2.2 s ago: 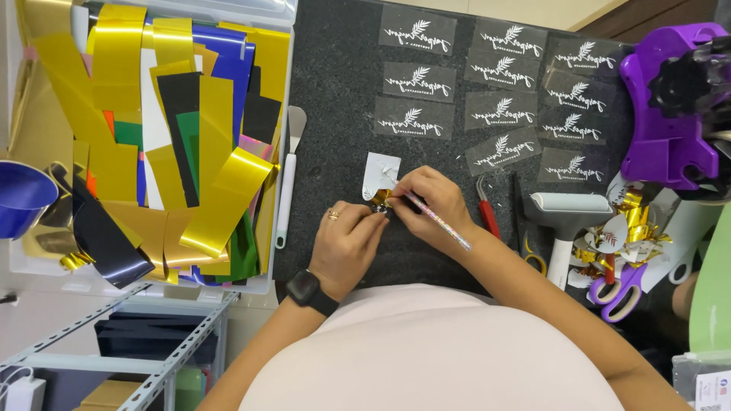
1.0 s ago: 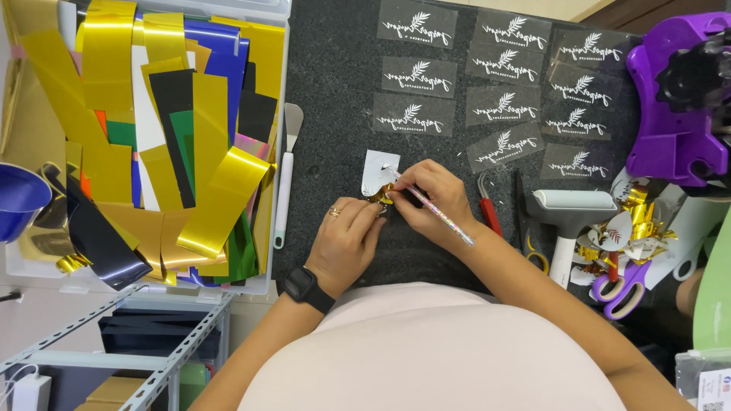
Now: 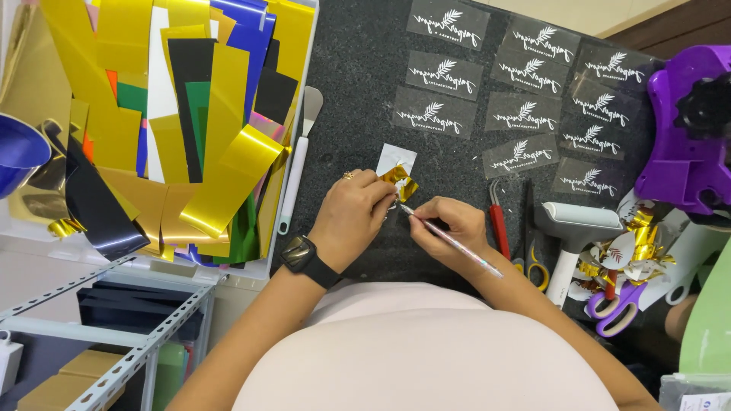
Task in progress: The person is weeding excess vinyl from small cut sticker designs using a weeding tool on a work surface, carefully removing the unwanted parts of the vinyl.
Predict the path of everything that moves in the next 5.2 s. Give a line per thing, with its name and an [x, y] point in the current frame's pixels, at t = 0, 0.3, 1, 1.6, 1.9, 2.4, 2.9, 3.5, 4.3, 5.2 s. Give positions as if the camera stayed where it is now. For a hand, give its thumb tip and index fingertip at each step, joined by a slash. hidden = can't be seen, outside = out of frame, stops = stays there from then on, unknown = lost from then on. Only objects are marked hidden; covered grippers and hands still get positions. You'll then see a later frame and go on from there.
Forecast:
pink patterned weeding pen: [450, 240] [449, 239] [447, 240] [447, 239] [447, 240] [447, 240] [441, 257] [434, 249] [462, 225] [450, 213]
left hand: [392, 194]/[395, 193] [392, 194]/[394, 193] [392, 192]/[394, 189] [393, 193]/[394, 191] [393, 191]/[394, 189] [392, 193]/[393, 192] [392, 193]/[392, 192] [380, 201]/[383, 197] [391, 217]/[384, 217] [391, 212]/[384, 211]
right hand: [409, 216]/[414, 215] [408, 214]/[412, 215] [407, 214]/[411, 215] [407, 214]/[411, 217] [407, 214]/[410, 217] [407, 215]/[412, 216] [407, 228]/[402, 228] [408, 226]/[396, 223] [410, 211]/[418, 196] [405, 185]/[410, 184]

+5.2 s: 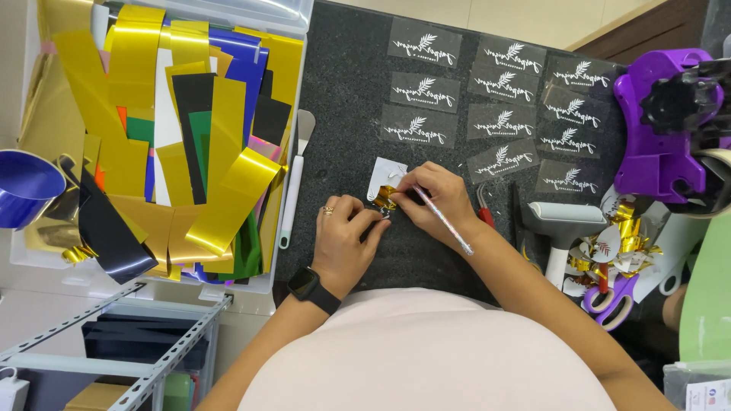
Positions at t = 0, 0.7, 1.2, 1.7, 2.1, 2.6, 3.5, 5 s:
pink patterned weeding pen: [441, 217] [440, 214] [437, 212] [441, 211] [448, 216] [434, 246] [424, 252] [425, 251]
small white and gold vinyl sticker piece: [385, 188] [385, 188] [384, 188] [385, 188] [386, 188] [390, 218] [378, 214] [379, 216]
left hand: [385, 219]/[378, 219] [386, 222]/[390, 214] [384, 222]/[390, 213] [384, 223]/[388, 215] [382, 220]/[374, 216] [358, 212]/[380, 202] [361, 218]/[357, 217] [359, 219]/[357, 219]
right hand: [397, 194]/[401, 192] [393, 196]/[398, 193] [395, 193]/[399, 191] [394, 195]/[400, 192] [389, 204]/[398, 197] [399, 223]/[395, 216] [384, 229]/[387, 234] [382, 230]/[386, 232]

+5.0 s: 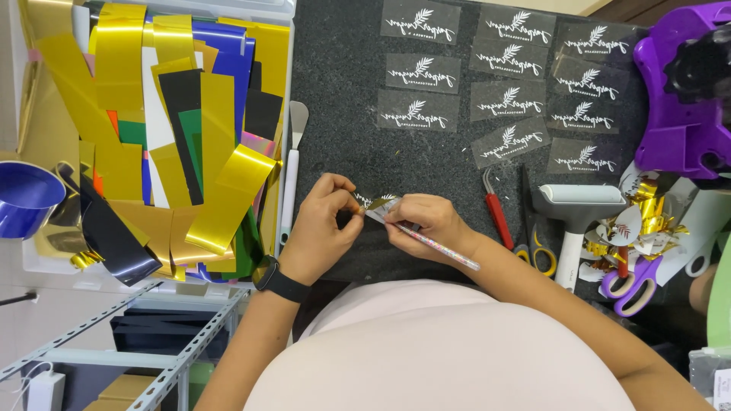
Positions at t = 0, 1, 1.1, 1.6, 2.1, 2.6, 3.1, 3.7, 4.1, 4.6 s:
pink patterned weeding pen: [428, 242] [458, 226] [458, 229] [447, 236] [445, 238] [453, 248] [454, 249] [455, 252] [458, 249] [442, 254]
left hand: [359, 212]/[357, 212] [376, 228]/[378, 222] [376, 227]/[378, 220] [358, 206]/[357, 199] [368, 206]/[356, 194] [367, 206]/[355, 197] [367, 206]/[355, 198] [366, 205]/[355, 199] [360, 208]/[362, 207] [363, 212]/[360, 211]
right hand: [383, 222]/[387, 224] [409, 205]/[395, 216] [408, 203]/[398, 217] [388, 215]/[401, 212] [388, 216]/[399, 215] [399, 224]/[404, 220] [402, 223]/[407, 223] [401, 224]/[406, 229] [401, 222]/[406, 224] [396, 224]/[395, 224]

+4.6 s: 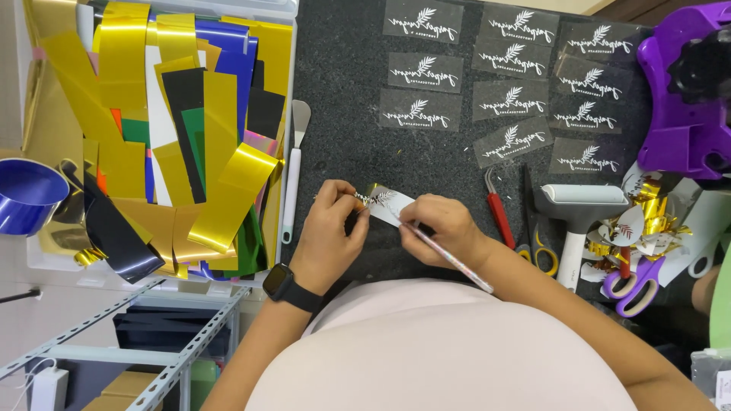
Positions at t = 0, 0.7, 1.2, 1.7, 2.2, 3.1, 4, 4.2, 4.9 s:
pink patterned weeding pen: [443, 253] [425, 254] [430, 250] [436, 235] [439, 235] [431, 234] [422, 237] stops
left hand: [364, 211]/[361, 210] [366, 211]/[362, 211] [375, 217]/[370, 217] [380, 222]/[378, 219] [383, 226]/[379, 221] [372, 210]/[368, 203] stops
right hand: [398, 224]/[396, 224] [384, 223]/[388, 228] [382, 224]/[382, 225] [377, 216]/[388, 213] [386, 214]/[391, 212] [380, 221]/[393, 207] [390, 215]/[396, 206] stops

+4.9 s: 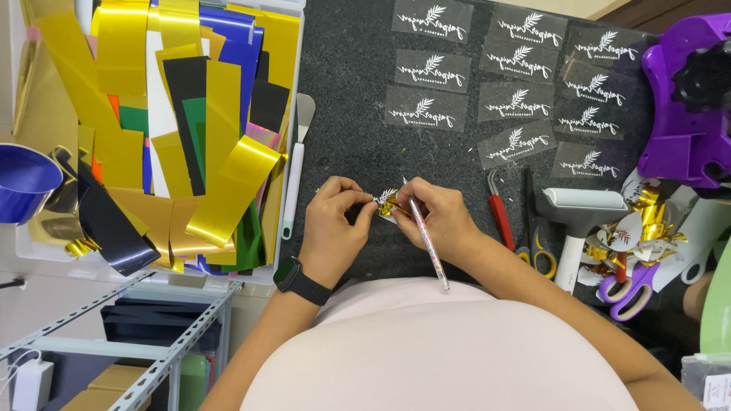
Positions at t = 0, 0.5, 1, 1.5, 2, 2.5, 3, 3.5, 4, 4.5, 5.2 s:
pink patterned weeding pen: [426, 235] [429, 234] [432, 233] [436, 234] [439, 234] [443, 234] [444, 233] [467, 240] [437, 255] [434, 255] [465, 223]
left hand: [374, 202]/[372, 199] [375, 202]/[370, 196] [376, 204]/[370, 196] [376, 200]/[368, 196] [376, 203]/[369, 195] [377, 203]/[370, 195] [374, 203]/[372, 200] [375, 208]/[371, 208] [375, 209]/[371, 211] [377, 209]/[373, 212] [390, 225]/[383, 217]
right hand: [396, 214]/[401, 206] [398, 213]/[404, 206] [403, 213]/[407, 205] [406, 215]/[411, 207] [411, 215]/[415, 207] [411, 219]/[418, 206] [411, 220]/[418, 205] [429, 206]/[421, 198] [399, 226]/[404, 234] [397, 227]/[404, 233] [427, 197]/[414, 205]

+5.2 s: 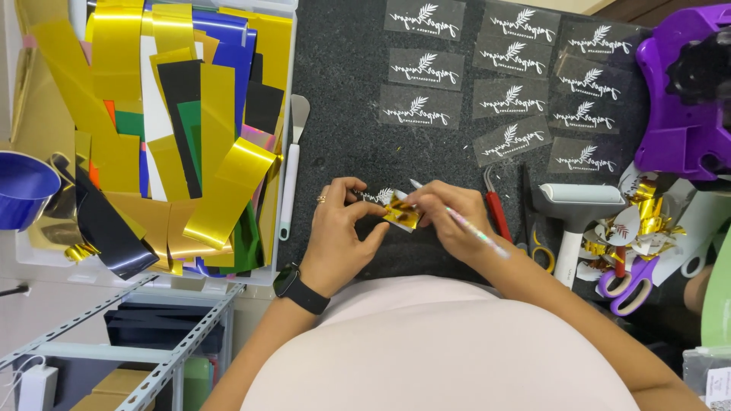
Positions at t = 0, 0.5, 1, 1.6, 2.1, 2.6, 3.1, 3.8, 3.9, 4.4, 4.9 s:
pink patterned weeding pen: [460, 220] [443, 218] [443, 220] [445, 218] [449, 217] [452, 217] [454, 219] [479, 217] [473, 224] [446, 242] [443, 242]
left hand: [386, 224]/[379, 216] [368, 204]/[367, 204] [376, 207]/[366, 203] [375, 207]/[365, 205] [375, 207]/[365, 203] [375, 207]/[364, 205] [374, 207]/[364, 205] [376, 217]/[374, 215] stops
right hand: [422, 195]/[409, 204] [399, 212]/[412, 195] [402, 215]/[413, 198] [408, 214]/[417, 197] [411, 214]/[420, 198] [413, 216]/[423, 198] [414, 217]/[424, 198] [455, 185]/[424, 184] [443, 198]/[425, 194] [405, 227]/[406, 226] [404, 226]/[404, 225]

